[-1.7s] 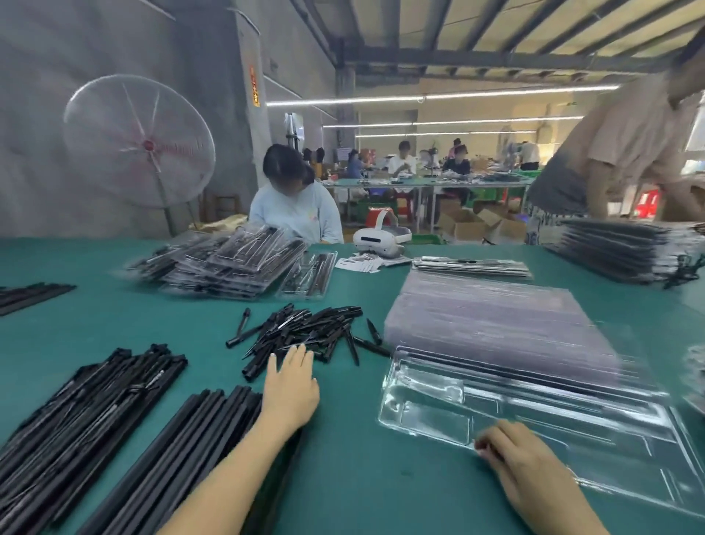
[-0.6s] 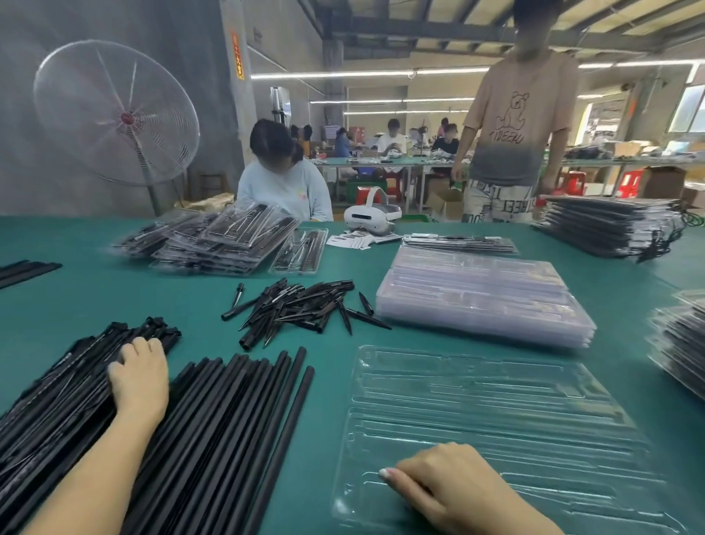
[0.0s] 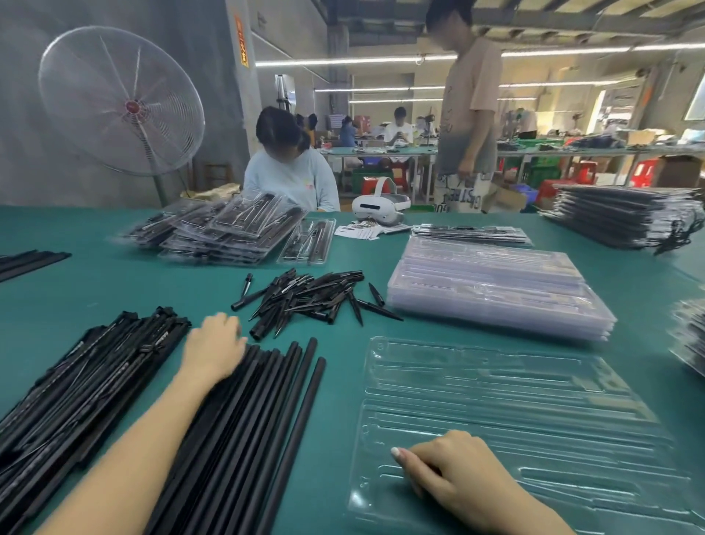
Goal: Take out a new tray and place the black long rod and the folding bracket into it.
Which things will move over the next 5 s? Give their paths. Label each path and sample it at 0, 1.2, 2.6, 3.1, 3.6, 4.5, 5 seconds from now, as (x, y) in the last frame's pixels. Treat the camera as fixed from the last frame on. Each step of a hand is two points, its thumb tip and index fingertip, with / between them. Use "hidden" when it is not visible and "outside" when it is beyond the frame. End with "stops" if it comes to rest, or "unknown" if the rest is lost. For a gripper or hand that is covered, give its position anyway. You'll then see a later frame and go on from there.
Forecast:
clear plastic clamshell tray: (512, 441) (490, 436) stops
long black rod: hidden (342, 393) (472, 436) (474, 433) (472, 432) (471, 432) (457, 432)
left hand: (245, 333)/(235, 331) (323, 247)/(327, 264) (356, 388)/(360, 382) (333, 349)/(322, 340) (256, 338)/(247, 331) (635, 460)/(609, 434) (595, 465)/(607, 451)
right hand: (391, 447)/(421, 477) (513, 351)/(469, 378) (595, 443)/(597, 440) (595, 444)/(601, 442) (587, 439)/(590, 436) (604, 436)/(605, 441) (584, 431)/(587, 432)

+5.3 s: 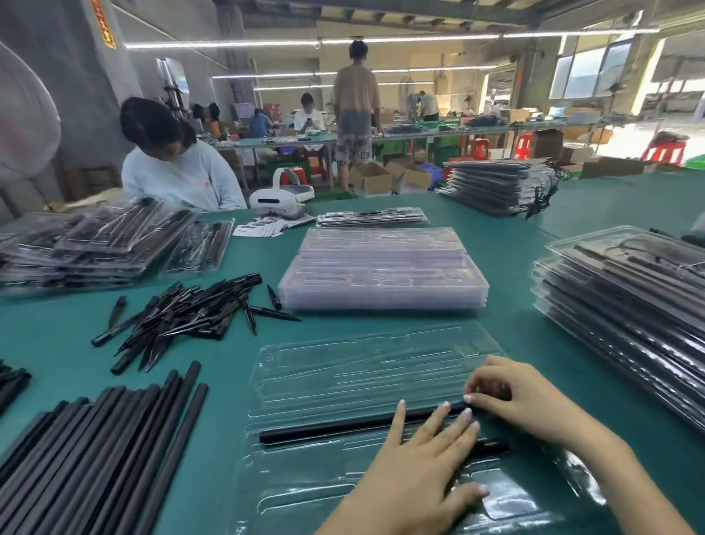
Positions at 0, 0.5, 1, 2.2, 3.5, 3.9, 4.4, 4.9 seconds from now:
long black rod: (369, 422) (396, 416) stops
short black pointed stake: (483, 450) (458, 451) stops
black folding bracket with cord: hidden hidden hidden outside outside outside (376, 390) (350, 326)
left hand: (486, 480)/(481, 413) (164, 385)/(162, 374) outside outside unknown
right hand: (463, 401)/(466, 404) (399, 394)/(398, 395) (105, 479)/(124, 472) outside outside (5, 230)/outside (371, 233)/(300, 302) (450, 369)/(337, 400)

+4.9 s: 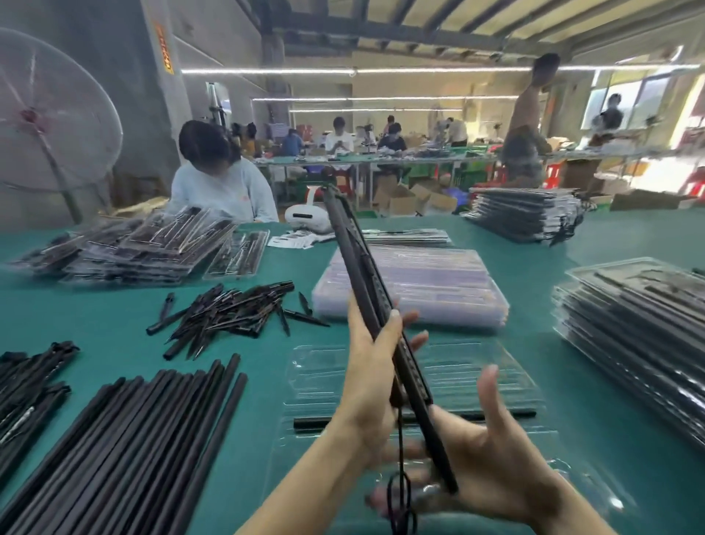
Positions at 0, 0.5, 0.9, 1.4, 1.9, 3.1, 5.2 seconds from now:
black folding bracket with cord: (383, 325) (329, 326) (370, 382) (416, 413) (419, 443) (413, 441) (389, 429)
left hand: (399, 311)/(380, 275) (359, 329)/(316, 293) (365, 357)/(356, 343) (334, 392)/(348, 390) (336, 431)/(331, 432) (339, 434)/(342, 426) (362, 510)/(345, 401)
right hand: (470, 366)/(368, 389) (432, 416)/(418, 365) (456, 381)/(427, 366) unknown

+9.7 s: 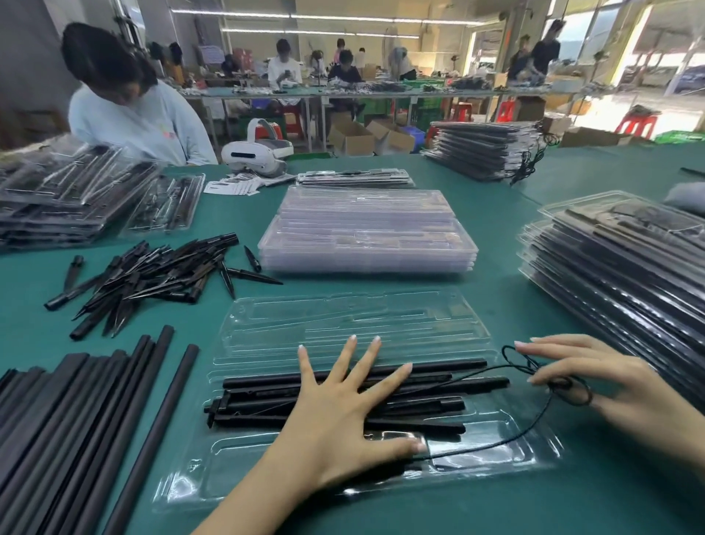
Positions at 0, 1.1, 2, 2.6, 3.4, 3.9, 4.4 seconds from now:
left hand: (422, 449)/(417, 365) (420, 444)/(416, 363) (420, 445)/(414, 362) (417, 436)/(438, 385) (420, 431)/(448, 406) (416, 430)/(455, 408) (459, 457)/(450, 449)
right hand: (544, 384)/(527, 381) (541, 370)/(533, 366) (540, 399)/(519, 370) (528, 341)/(515, 336) (496, 441)/(480, 444) (449, 445)/(482, 398) (476, 455)/(506, 437)

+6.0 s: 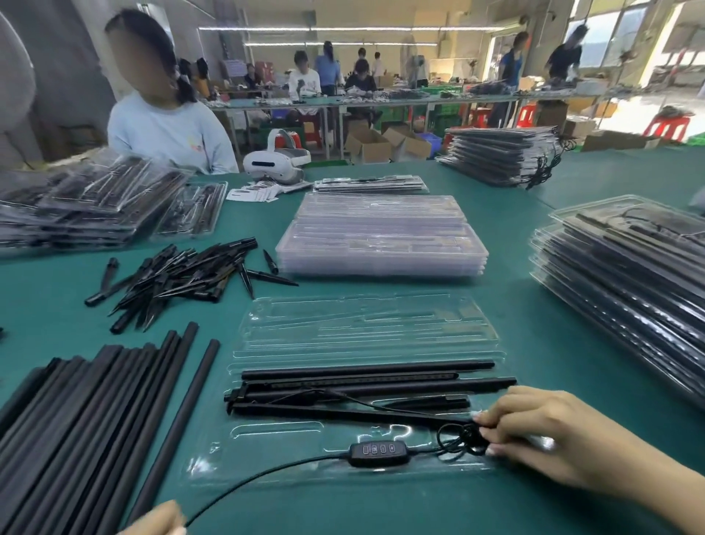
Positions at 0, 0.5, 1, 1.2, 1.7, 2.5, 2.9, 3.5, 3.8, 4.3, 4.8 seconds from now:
right hand: (485, 448)/(496, 451) (484, 446)/(498, 449) (483, 447)/(491, 446) (484, 447)/(487, 444) (486, 445)/(488, 446) (483, 434)/(487, 445) (482, 433)/(488, 443) (483, 425)/(500, 450) (482, 423)/(496, 447) (490, 433)/(488, 448) (497, 437)/(489, 454)

